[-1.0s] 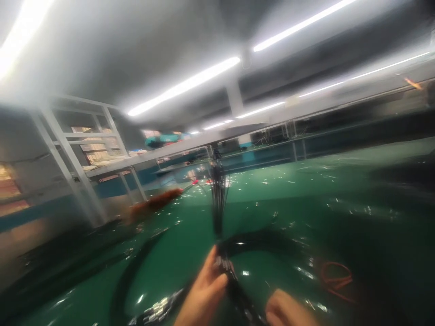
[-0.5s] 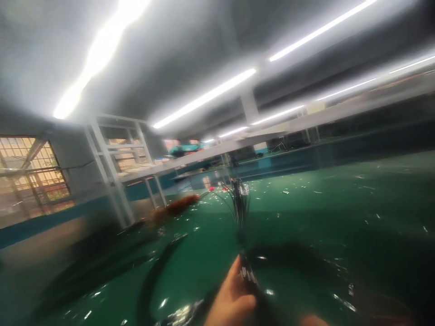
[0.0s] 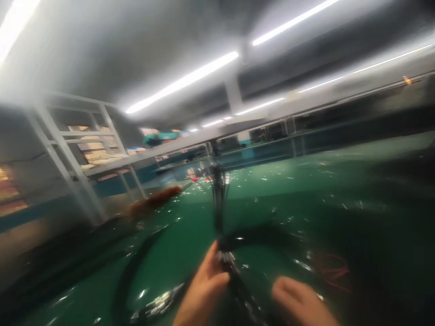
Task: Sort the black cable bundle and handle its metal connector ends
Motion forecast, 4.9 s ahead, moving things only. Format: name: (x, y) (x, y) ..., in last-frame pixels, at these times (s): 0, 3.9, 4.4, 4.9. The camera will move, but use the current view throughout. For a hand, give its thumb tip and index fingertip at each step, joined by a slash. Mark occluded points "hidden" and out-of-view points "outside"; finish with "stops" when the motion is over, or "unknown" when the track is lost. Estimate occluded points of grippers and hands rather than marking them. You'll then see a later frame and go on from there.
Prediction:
black cable bundle with metal connector ends: (223, 255) (241, 251) (265, 229) (269, 224)
left hand: (229, 274)/(220, 241) (251, 266)/(245, 237) (265, 235)/(265, 207) (272, 232)/(271, 202)
right hand: (270, 287)/(278, 307) (257, 291)/(260, 305) (270, 261)/(273, 255) (279, 238)/(273, 239)

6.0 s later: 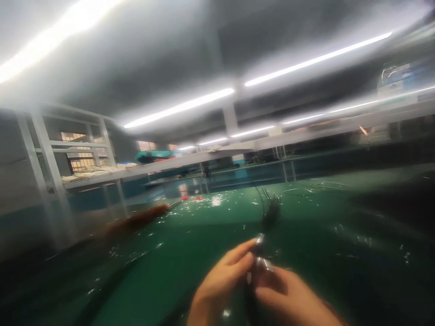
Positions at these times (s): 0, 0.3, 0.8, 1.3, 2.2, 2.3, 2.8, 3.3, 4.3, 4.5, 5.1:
black cable bundle with metal connector ends: (258, 261) (260, 263) (262, 263) (261, 264) (264, 273) (266, 271) (261, 264) (259, 262) (263, 264) stops
left hand: (251, 257)/(255, 242) (256, 257)/(259, 241) (259, 260)/(261, 241) (256, 259)/(259, 242) (260, 256)/(266, 244) (267, 267)/(267, 245) (259, 274)/(264, 244) (256, 275)/(260, 241) (264, 278)/(264, 242) (264, 278)/(263, 241) (263, 282)/(261, 243)

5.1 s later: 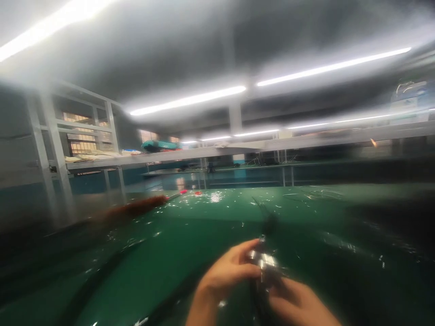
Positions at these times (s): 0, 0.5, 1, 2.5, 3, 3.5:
black cable bundle with metal connector ends: (262, 262) (270, 266) (271, 265) (247, 267) (228, 263) (224, 263)
left hand: (262, 276)/(262, 241) (269, 280)/(268, 241) (274, 279)/(269, 241) (249, 277)/(253, 238) (237, 259)/(232, 268) (232, 267)/(225, 244)
right hand: (270, 304)/(277, 307) (276, 315)/(284, 322) (283, 319)/(288, 314) (270, 299)/(271, 307) (252, 311)/(244, 306) (246, 302)/(236, 306)

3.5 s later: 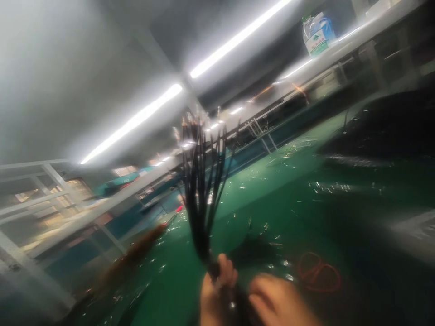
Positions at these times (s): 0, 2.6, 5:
black cable bundle with metal connector ends: (217, 275) outside (232, 322)
left hand: (221, 279)/(214, 255) outside/(231, 309) outside/(242, 310)

